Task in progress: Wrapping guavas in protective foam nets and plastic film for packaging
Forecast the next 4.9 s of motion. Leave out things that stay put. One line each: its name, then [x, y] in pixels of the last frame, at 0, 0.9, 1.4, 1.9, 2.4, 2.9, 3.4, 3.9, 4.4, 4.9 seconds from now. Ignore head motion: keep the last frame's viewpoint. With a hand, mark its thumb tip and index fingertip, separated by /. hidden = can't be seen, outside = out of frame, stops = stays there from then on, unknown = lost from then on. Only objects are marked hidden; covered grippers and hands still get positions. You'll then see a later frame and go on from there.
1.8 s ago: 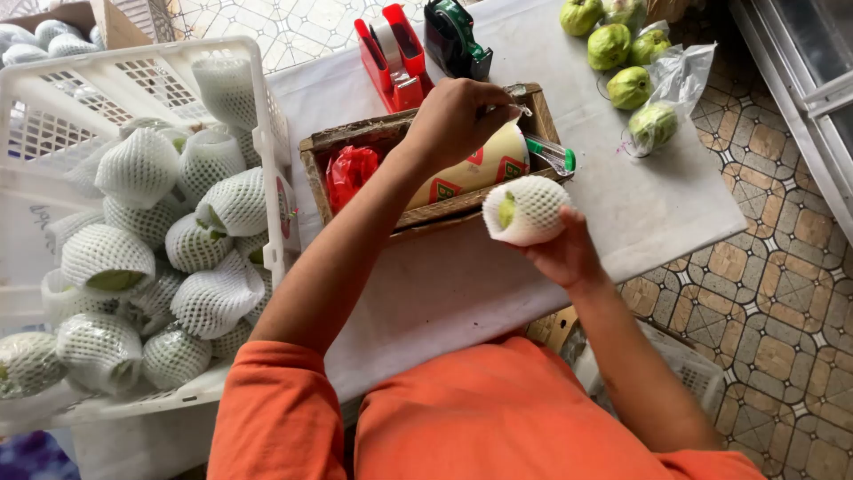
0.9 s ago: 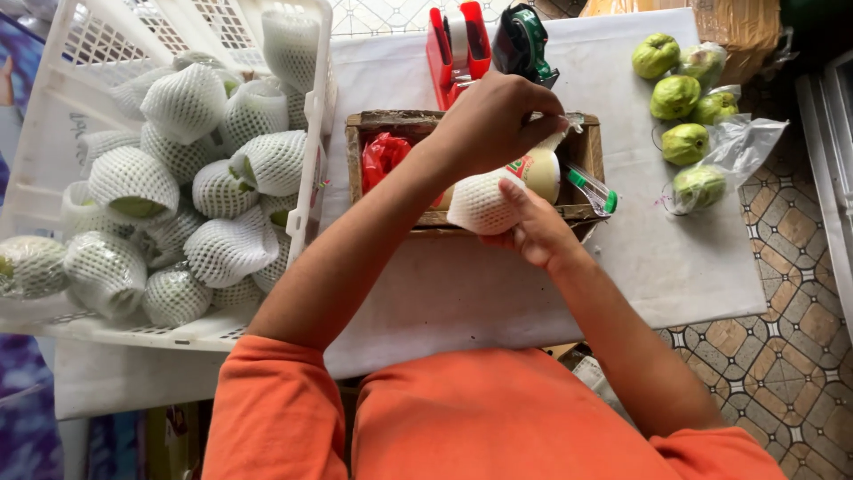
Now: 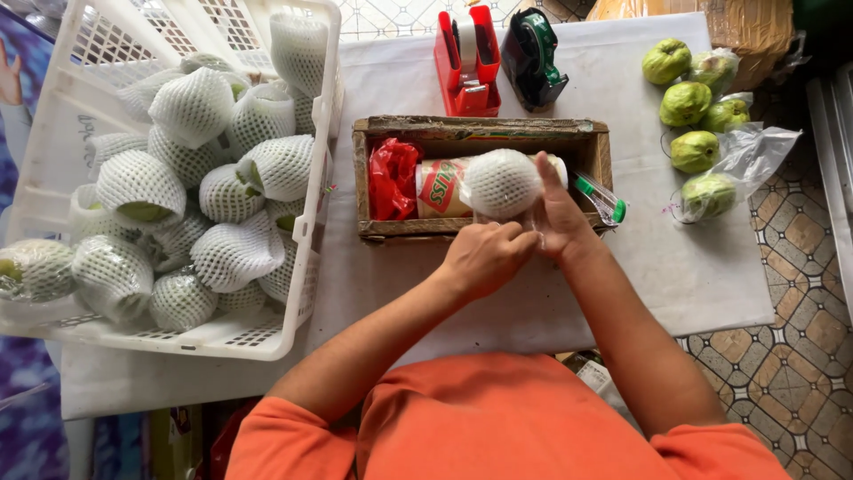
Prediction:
guava in white foam net: [501, 184] [512, 185] [510, 189] [517, 196] [511, 199] [509, 207] [506, 209] [505, 220] [508, 229] [507, 254]
left hand: [528, 242]/[532, 238] [515, 174]/[475, 173] [539, 191]/[504, 168] [537, 220]/[502, 175] [459, 207]/[473, 228] [463, 192]/[466, 193] [449, 201]/[468, 220] [505, 210]/[496, 199] [512, 265]/[490, 196] [502, 248]/[495, 234]
right hand: [544, 151]/[495, 168] [520, 185]/[521, 162] [541, 219]/[551, 186] [555, 173]/[515, 193] [536, 183]/[509, 199] [535, 198]/[508, 204] [514, 223]/[515, 189] [502, 269]/[531, 184] [534, 226]/[514, 230] [513, 276]/[521, 243]

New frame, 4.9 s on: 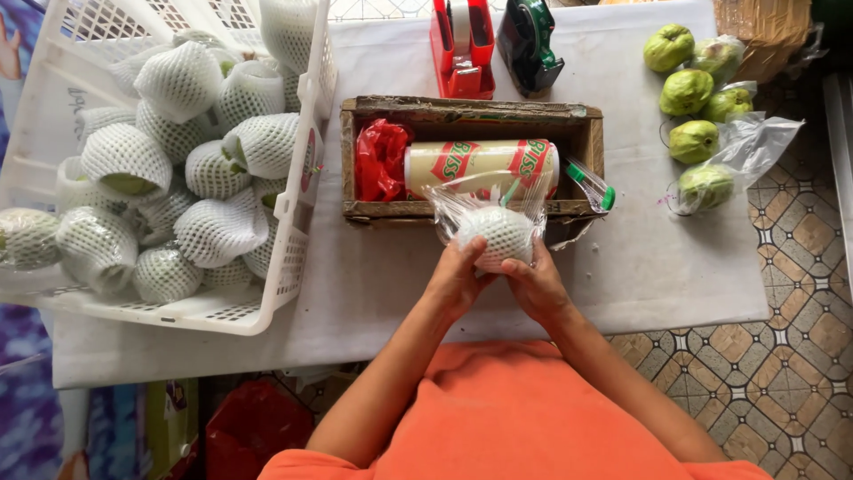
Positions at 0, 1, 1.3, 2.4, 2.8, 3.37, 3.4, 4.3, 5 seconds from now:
guava in white foam net: [494, 237] [496, 254] [497, 256] [482, 277] [494, 276] [517, 234] [520, 234] [489, 272] [407, 283]
green utility knife: [590, 185] [623, 133] [493, 211] [640, 210] [631, 162] [590, 186] stops
left hand: [488, 230]/[485, 217] [491, 249]/[487, 236] [492, 248]/[489, 235] [483, 275]/[468, 259] [492, 277]/[480, 258] [519, 243]/[493, 219] [521, 242]/[495, 218] [451, 226]/[461, 217] [410, 329]/[379, 227]
right hand: [499, 260]/[510, 227] [653, 164]/[653, 155] [517, 222]/[498, 198] [661, 222]/[634, 200] [650, 177]/[645, 165] [563, 242]/[569, 216] [549, 258]/[552, 224] [482, 325]/[497, 220] [413, 323]/[422, 235]

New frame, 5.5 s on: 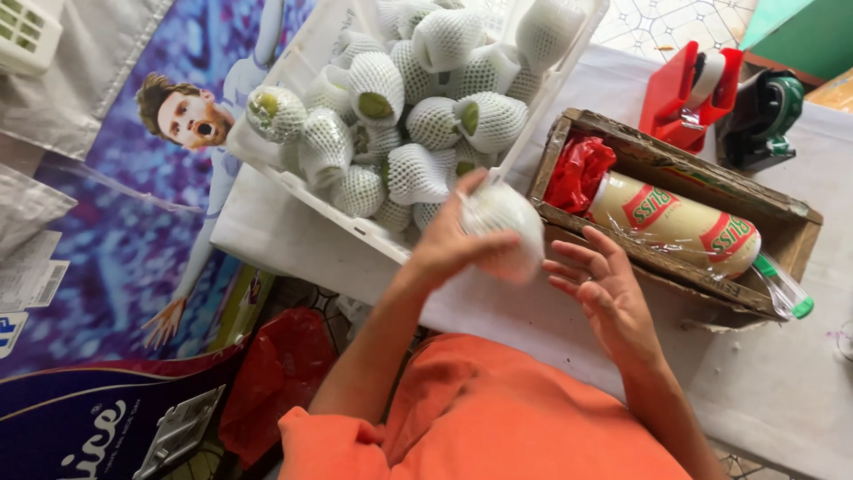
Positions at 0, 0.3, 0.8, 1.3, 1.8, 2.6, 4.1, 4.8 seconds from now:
guava in white foam net: [503, 229] [327, 69] [313, 77] stops
guava in white foam net: [418, 173] [418, 173] [418, 173] [429, 173] [466, 149] [656, 213] [674, 217] [642, 203]
left hand: [528, 246]/[492, 172] [373, 70]/[264, 8] [357, 77]/[290, 35] [416, 194]/[416, 139] [465, 142]/[470, 152] [610, 219]/[624, 211] [652, 240]/[655, 180] [648, 236]/[622, 165]
right hand: [588, 287]/[589, 229] [608, 284]/[610, 242] [616, 289]/[615, 253] [611, 294]/[608, 255] [587, 283]/[591, 242] [621, 240]/[685, 209] [637, 247]/[689, 241] [644, 249]/[658, 236]

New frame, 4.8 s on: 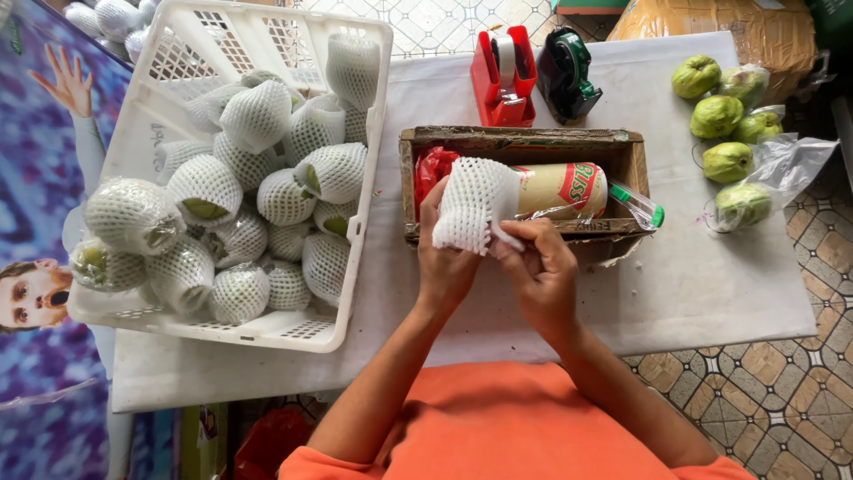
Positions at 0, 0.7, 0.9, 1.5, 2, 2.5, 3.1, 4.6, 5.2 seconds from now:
guava in white foam net: [476, 204] [511, 237] [513, 235] [527, 193] [518, 206] [526, 230] [529, 254] [610, 287] [649, 263]
left hand: [498, 228]/[449, 176] [519, 274]/[493, 206] [516, 270]/[488, 201] [504, 224]/[492, 182] [510, 242]/[484, 206] [518, 258]/[484, 213] [522, 288]/[509, 221] [598, 294]/[580, 259] [573, 218]/[564, 213]
right hand: [499, 242]/[504, 225] [551, 211]/[552, 207] [570, 205]/[556, 184] [547, 207]/[556, 179] [526, 244]/[560, 202] [520, 265]/[546, 211] [578, 265]/[565, 228] [608, 311]/[603, 254] [645, 300]/[644, 232]

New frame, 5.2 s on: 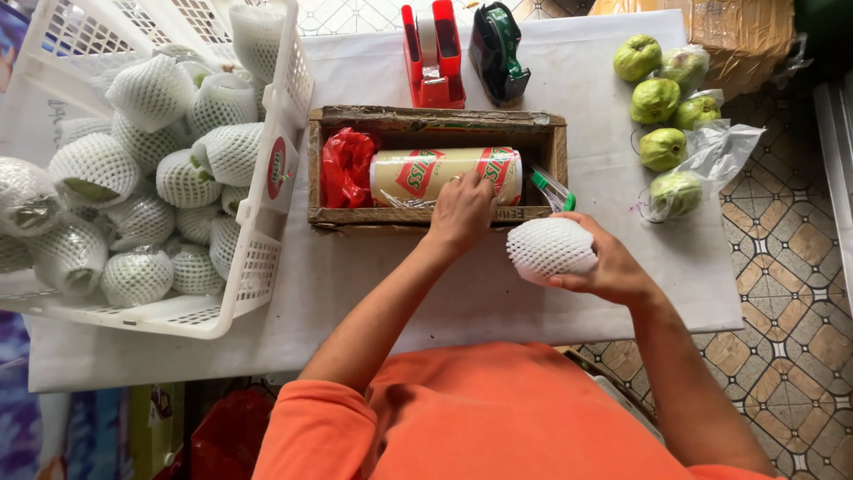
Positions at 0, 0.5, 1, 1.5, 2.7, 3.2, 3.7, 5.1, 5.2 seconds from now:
guava in white foam net: [550, 249] [509, 207] [515, 188] [536, 177] [552, 175] [469, 194] [460, 201] [459, 188] [460, 182]
roll of plastic film: [445, 177] [441, 172] [444, 175] [439, 175] [446, 179] [449, 169] [436, 171] [420, 158] [420, 158]
left hand: [495, 202]/[485, 197] [502, 174]/[495, 166] [425, 178]/[419, 178] [398, 159]/[393, 164] [504, 92]/[497, 103] [518, 101]/[480, 120] [512, 116]/[505, 128] [463, 264]/[447, 273] [430, 210]/[412, 209]
right hand: [545, 287]/[551, 217] [518, 237]/[504, 178] [523, 223]/[511, 166] [541, 205]/[532, 138] [577, 187]/[543, 144] [481, 184]/[462, 177] [471, 176]/[460, 185] [473, 171]/[467, 179] [473, 170]/[470, 167]

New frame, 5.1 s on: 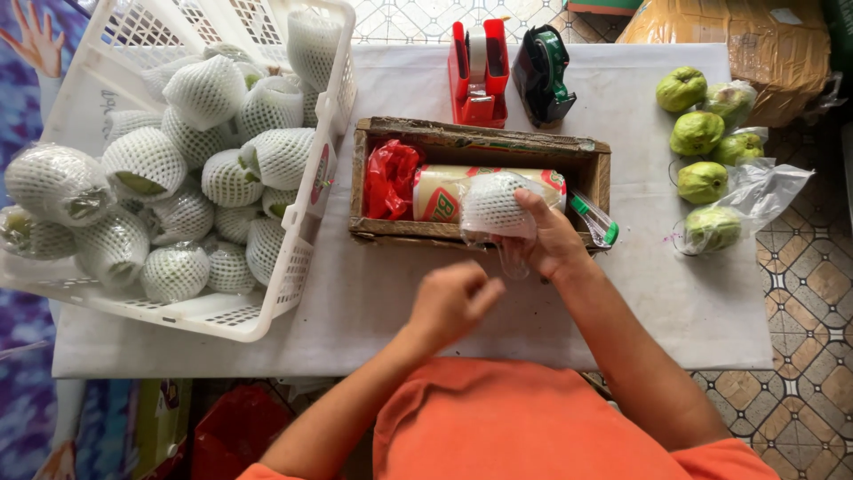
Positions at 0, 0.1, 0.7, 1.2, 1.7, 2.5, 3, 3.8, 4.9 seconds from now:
guava in white foam net: [498, 207] [500, 201] [510, 206] [511, 200] [512, 206] [511, 214] [513, 214] [502, 232] [496, 273]
left hand: [501, 285]/[483, 293] [474, 229]/[454, 226] [544, 207]/[492, 193] [538, 207]/[494, 183] [433, 201]/[447, 196] [480, 205]/[477, 194] [437, 200]/[433, 190] [504, 233]/[484, 210] [495, 264]/[485, 260]
right hand: [516, 192]/[506, 198] [517, 192]/[510, 186] [511, 220]/[506, 190] [543, 210]/[504, 219] [531, 186]/[506, 199] [532, 198]/[512, 207] [519, 213]/[517, 200] [534, 266]/[544, 200] [554, 252]/[556, 254]

